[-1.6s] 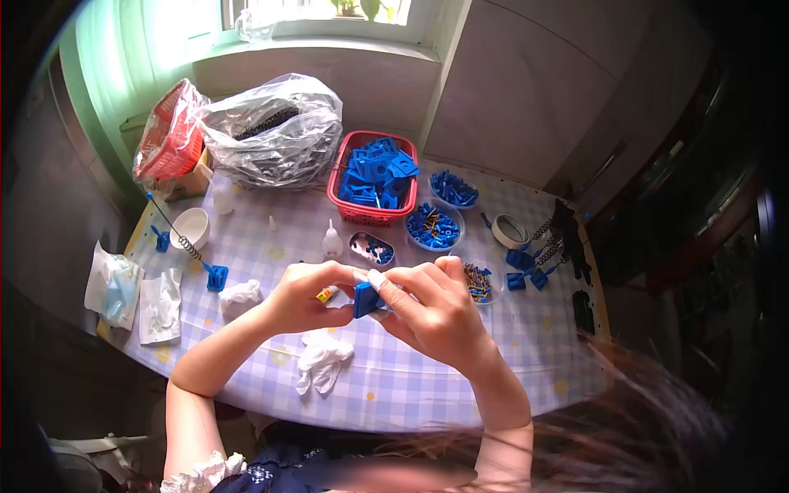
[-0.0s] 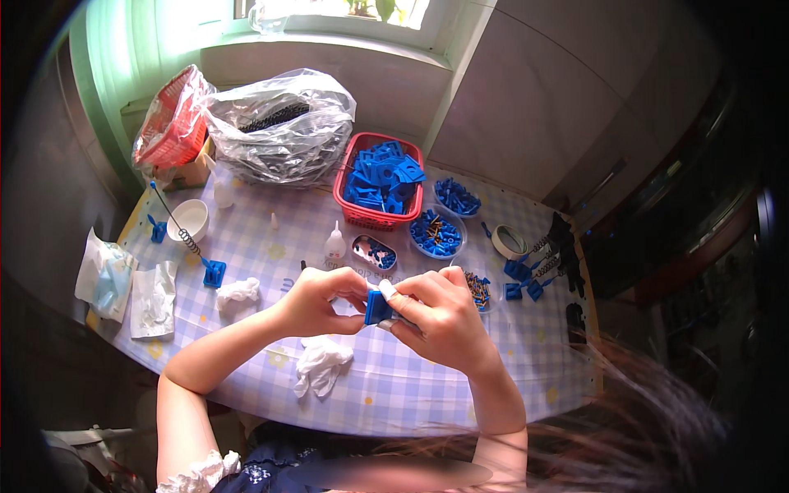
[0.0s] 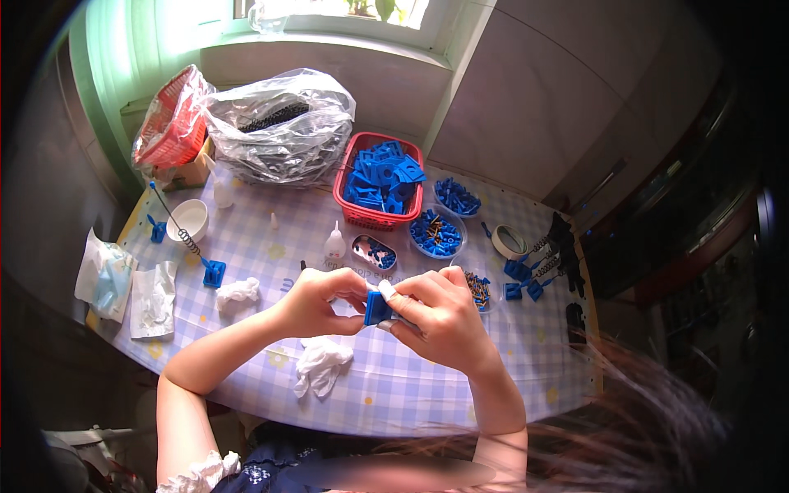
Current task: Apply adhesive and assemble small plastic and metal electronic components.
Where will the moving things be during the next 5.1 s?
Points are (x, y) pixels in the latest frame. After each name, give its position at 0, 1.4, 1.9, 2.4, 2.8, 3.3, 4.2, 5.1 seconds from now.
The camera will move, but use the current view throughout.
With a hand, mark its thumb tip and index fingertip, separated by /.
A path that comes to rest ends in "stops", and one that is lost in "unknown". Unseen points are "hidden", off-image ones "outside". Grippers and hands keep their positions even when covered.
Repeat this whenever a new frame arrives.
blue square plastic base: (376, 307) (378, 302) (374, 302) (375, 295) (378, 289) (378, 293) (366, 315) (361, 327)
left hand: (363, 322)/(370, 294) (362, 319)/(367, 287) (360, 321)/(365, 284) (366, 314)/(373, 281) (369, 305)/(371, 277) (366, 295)/(364, 304) (356, 314)/(348, 330) (351, 328)/(341, 339)
right hand: (395, 324)/(391, 297) (399, 319)/(398, 285) (410, 293)/(403, 290) (395, 294)/(392, 305) (398, 289)/(396, 298) (395, 294)/(396, 302) (379, 316)/(378, 325) (374, 331)/(375, 337)

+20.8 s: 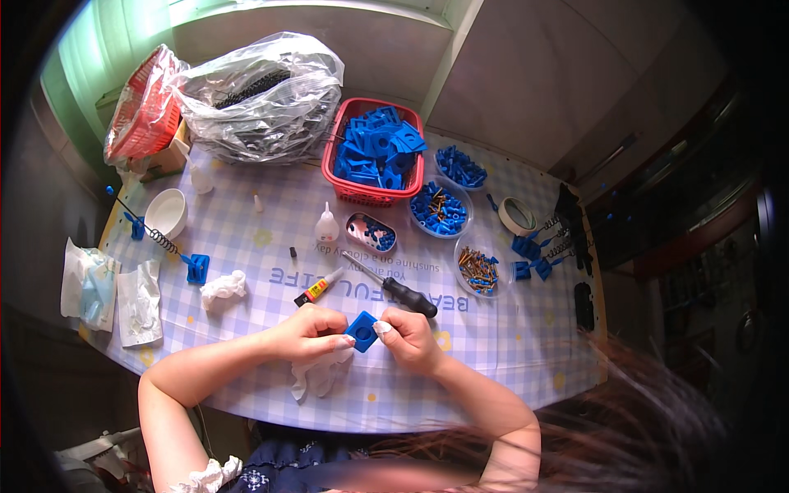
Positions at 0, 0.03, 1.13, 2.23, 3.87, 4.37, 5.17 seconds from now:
left hand: (349, 347)/(328, 342) (348, 346)/(329, 341) (345, 340)/(329, 337) (346, 336)/(328, 338) (347, 338)/(329, 339) (347, 336)/(335, 337) (338, 325)/(319, 321)

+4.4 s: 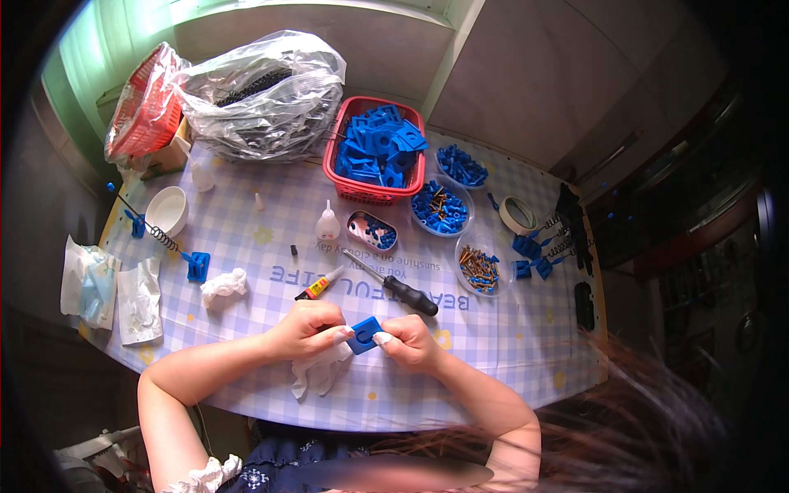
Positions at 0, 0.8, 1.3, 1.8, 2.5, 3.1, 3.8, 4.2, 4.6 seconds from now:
left hand: (347, 334)/(336, 336) (339, 323)/(319, 319) (339, 323)/(332, 312) (341, 325)/(333, 319) (346, 330)/(344, 323) (347, 335)/(338, 332) (348, 329)/(338, 327) (339, 329)/(339, 325) (345, 330)/(348, 315)
right hand: (378, 338)/(392, 348) (377, 337)/(390, 348) (379, 337)/(392, 350) (378, 336)/(392, 349) (381, 335)/(392, 348) (377, 335)/(388, 348) (382, 323)/(376, 310) (375, 330)/(367, 305) (373, 325)/(362, 308)

